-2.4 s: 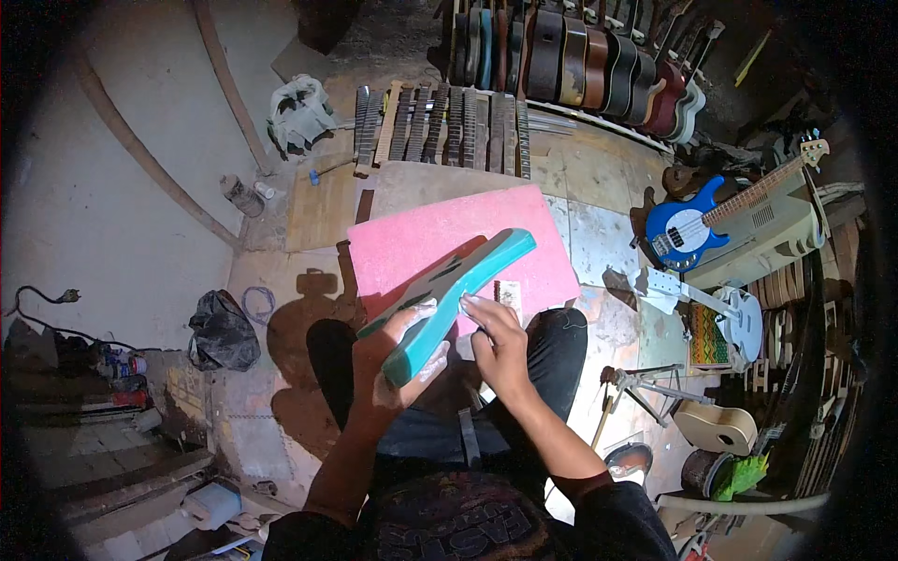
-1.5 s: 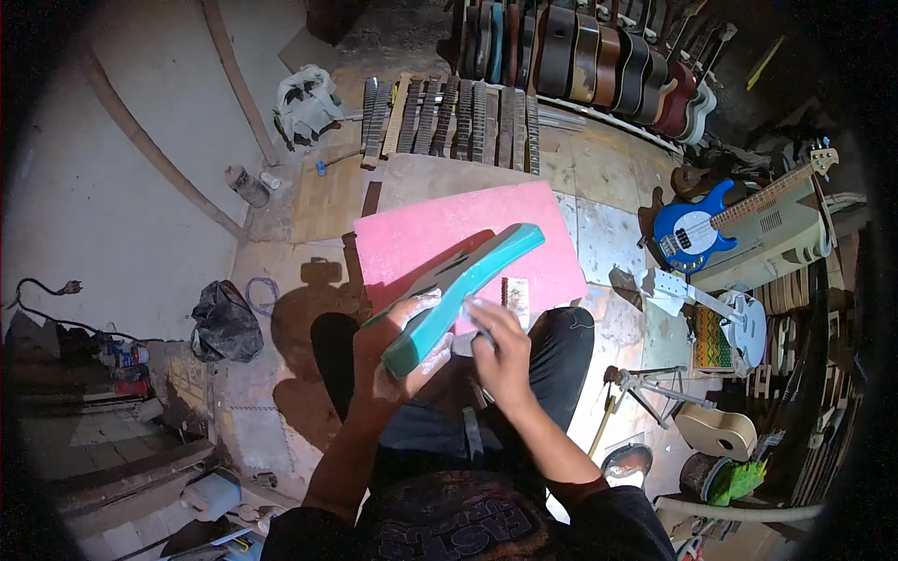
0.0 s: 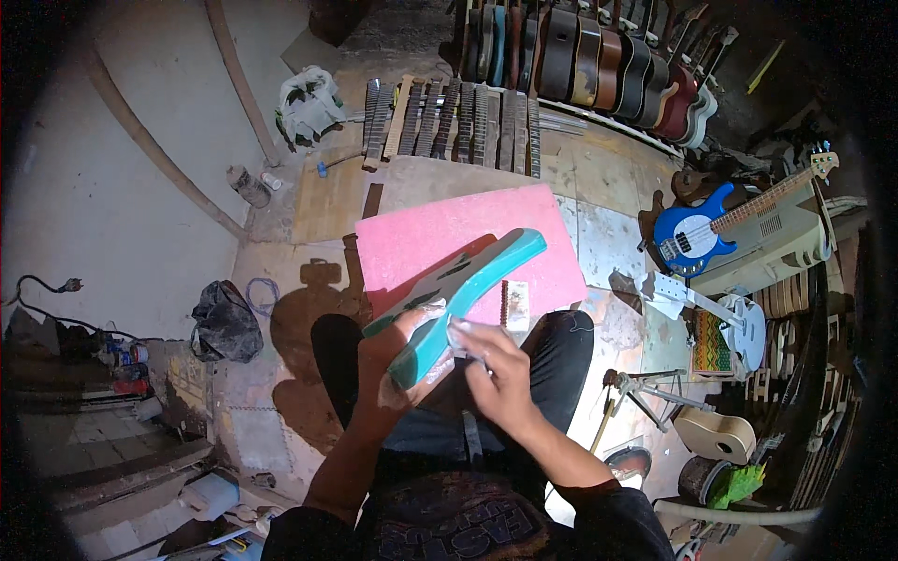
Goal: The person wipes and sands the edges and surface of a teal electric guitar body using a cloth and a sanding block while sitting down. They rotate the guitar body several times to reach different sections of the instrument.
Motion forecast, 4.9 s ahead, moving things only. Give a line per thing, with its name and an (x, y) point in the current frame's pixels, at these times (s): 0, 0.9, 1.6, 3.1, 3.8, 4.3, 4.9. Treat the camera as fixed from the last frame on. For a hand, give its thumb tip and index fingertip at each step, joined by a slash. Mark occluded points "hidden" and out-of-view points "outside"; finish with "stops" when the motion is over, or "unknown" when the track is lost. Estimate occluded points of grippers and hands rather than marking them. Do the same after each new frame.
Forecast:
folded white sandpaper: (457, 331) (528, 264) (536, 257) (494, 283) (499, 278) (534, 253) (489, 279)
left hand: (447, 352)/(431, 313) (468, 361)/(460, 320) (466, 368)/(462, 328) (459, 357)/(450, 315) (457, 351)/(450, 310) (456, 351)/(444, 309) (446, 329)/(433, 300)
right hand: (476, 359)/(455, 325) (529, 300)/(526, 261) (536, 290)/(531, 256) (506, 314)/(494, 282) (511, 310)/(500, 279) (538, 285)/(534, 252) (503, 304)/(490, 274)

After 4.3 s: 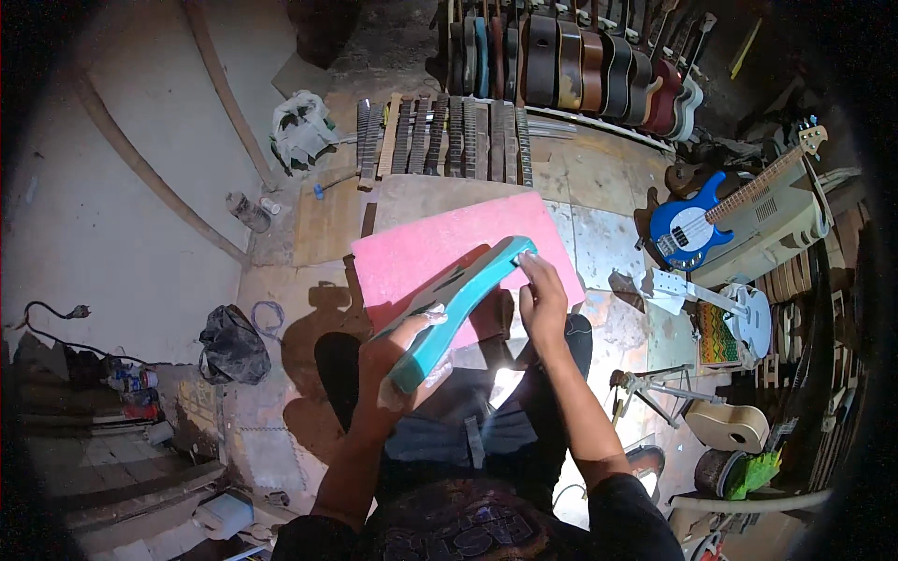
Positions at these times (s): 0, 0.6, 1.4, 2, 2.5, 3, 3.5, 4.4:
folded white sandpaper: (522, 259) (479, 289) (509, 254) (465, 289) (507, 254) (498, 266) (474, 285) (530, 258)
left hand: (449, 361)/(434, 321) (436, 341)/(422, 314) (428, 343)/(426, 321) (430, 342)/(418, 309) (444, 347)/(429, 313) (449, 358)/(441, 321) (446, 356)/(436, 322) (454, 369)/(441, 331)
right hand: (529, 291)/(522, 259) (495, 313)/(479, 284) (517, 287)/(510, 253) (484, 322)/(466, 290) (515, 292)/(506, 255) (503, 311)/(489, 274) (498, 320)/(476, 287) (552, 284)/(535, 261)

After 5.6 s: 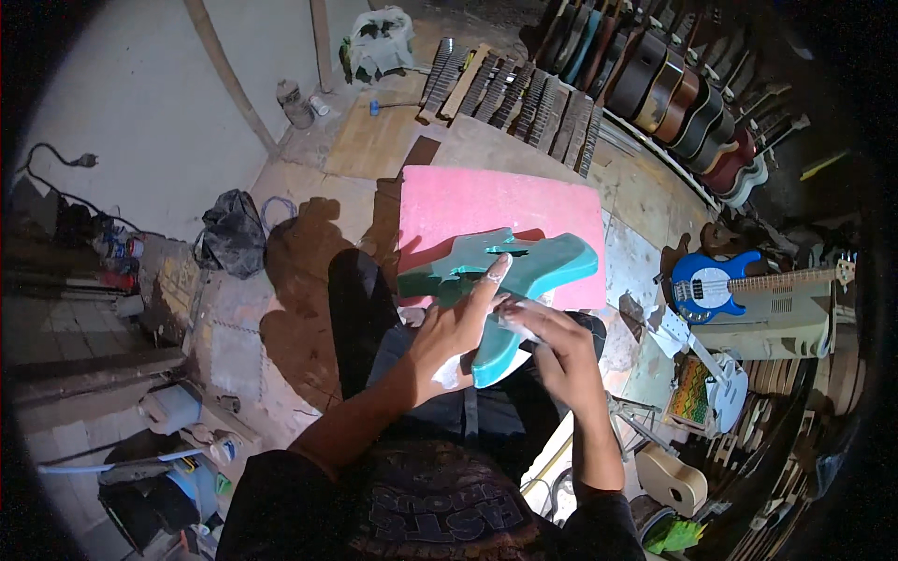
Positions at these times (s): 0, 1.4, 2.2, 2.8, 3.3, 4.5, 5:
teal electric guitar body: (491, 278) (498, 267) (503, 261) (514, 258) stops
folded white sandpaper: (511, 317) (584, 257) (542, 253) (532, 255) (535, 251) (527, 262) (567, 233)
left hand: (491, 359)/(499, 262) (502, 334)/(514, 279) (493, 312)/(498, 266) (493, 302)/(500, 259) (480, 303)/(489, 261) (492, 298)/(501, 253) (489, 297)/(499, 253)
right hand: (544, 344)/(506, 315) (565, 298)/(572, 259) (532, 303)/(533, 255) (526, 301)/(532, 253) (525, 298)/(535, 249) (527, 300)/(530, 253) (560, 278)/(569, 231)

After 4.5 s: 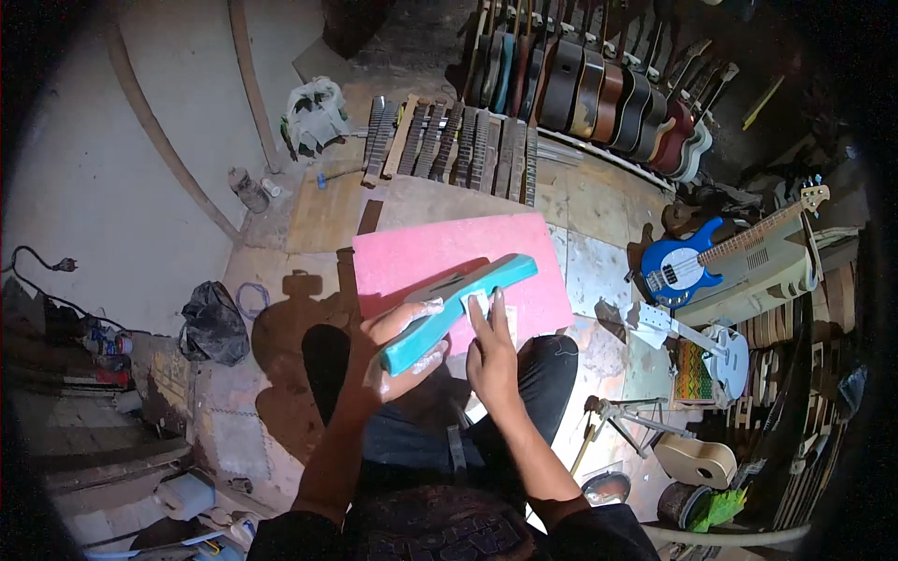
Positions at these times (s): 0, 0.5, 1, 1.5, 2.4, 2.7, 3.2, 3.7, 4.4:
teal electric guitar body: (449, 304) (452, 305) (447, 302) (451, 302) (447, 287) (441, 276) (426, 273) (390, 266) (370, 245)
folded white sandpaper: (474, 303) (507, 265) (466, 324) (469, 320) (490, 294) (525, 279) (533, 260) (500, 303) (483, 294)
left hand: (439, 347)/(437, 305) (438, 345)/(435, 304) (435, 340)/(427, 298) (433, 344)/(425, 303) (417, 322)/(411, 285) (405, 302)/(401, 270) (388, 258)/(372, 247) (296, 186)/(301, 183) (455, 311)/(458, 275)
right hand: (483, 338)/(474, 294) (512, 309)/(508, 263) (482, 348)/(474, 287) (490, 346)/(469, 287) (501, 311)/(497, 256) (523, 295)/(532, 261) (511, 275)/(523, 258) (471, 308)/(490, 298) (454, 299)/(477, 291)

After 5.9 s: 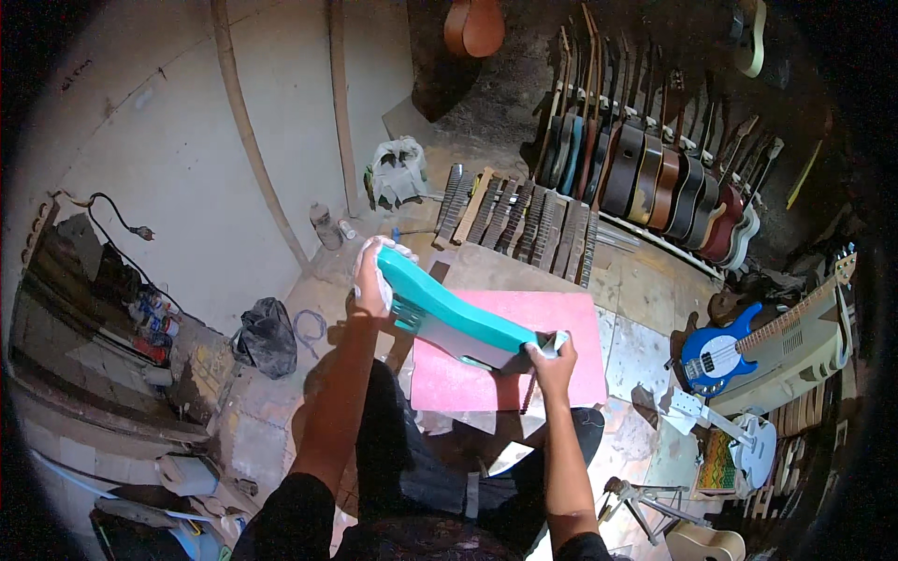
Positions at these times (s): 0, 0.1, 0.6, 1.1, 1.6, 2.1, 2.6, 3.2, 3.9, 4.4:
teal electric guitar body: (455, 320) (460, 318) (474, 331) (491, 349) (500, 373) (488, 371) (490, 368) (485, 366) (485, 367) (503, 368)
folded white sandpaper: (553, 344) (559, 336) (577, 340) (545, 374) (522, 366) (537, 363) (545, 361) (545, 358) (521, 370) (536, 355)
left hand: (375, 240)/(387, 245) (391, 253)/(391, 252) (452, 310)/(431, 287) (475, 350)/(459, 333) (518, 381)/(506, 360) (543, 387)/(531, 367) (562, 378)/(549, 362) (554, 374)/(545, 355) (536, 375)/(526, 352) (525, 372)/(513, 351)
right hand: (523, 345)/(540, 340) (531, 336)/(546, 330) (564, 342)/(571, 336) (534, 378)/(536, 358) (523, 413)/(518, 377) (533, 417)/(533, 368) (550, 412)/(537, 364) (547, 416)/(538, 361) (530, 421)/(521, 367) (532, 413)/(525, 362)

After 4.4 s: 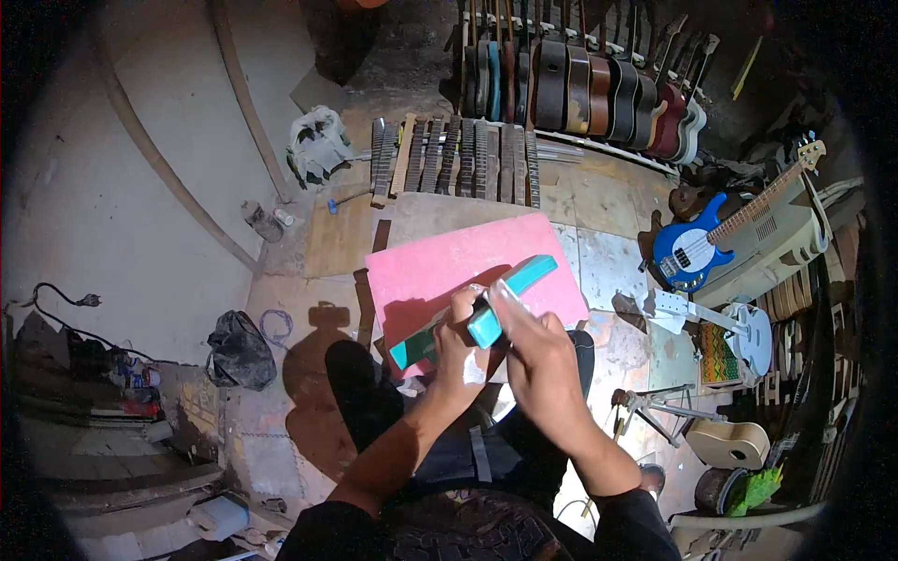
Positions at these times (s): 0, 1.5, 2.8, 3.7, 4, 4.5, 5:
folded white sandpaper: (502, 296) (508, 328) (487, 344) (511, 397) (514, 399) (509, 413) (515, 400)
left hand: (497, 315)/(478, 295) (524, 333)/(510, 298) (500, 337)/(480, 295) (517, 390)/(502, 323) (520, 390)/(505, 322) (526, 385)/(495, 307) (522, 385)/(501, 310)
right hand: (515, 360)/(491, 308) (532, 378)/(501, 330) (521, 376)/(494, 326) (543, 401)/(502, 384) (542, 407)/(502, 397) (537, 415)/(497, 405) (541, 413)/(507, 391)

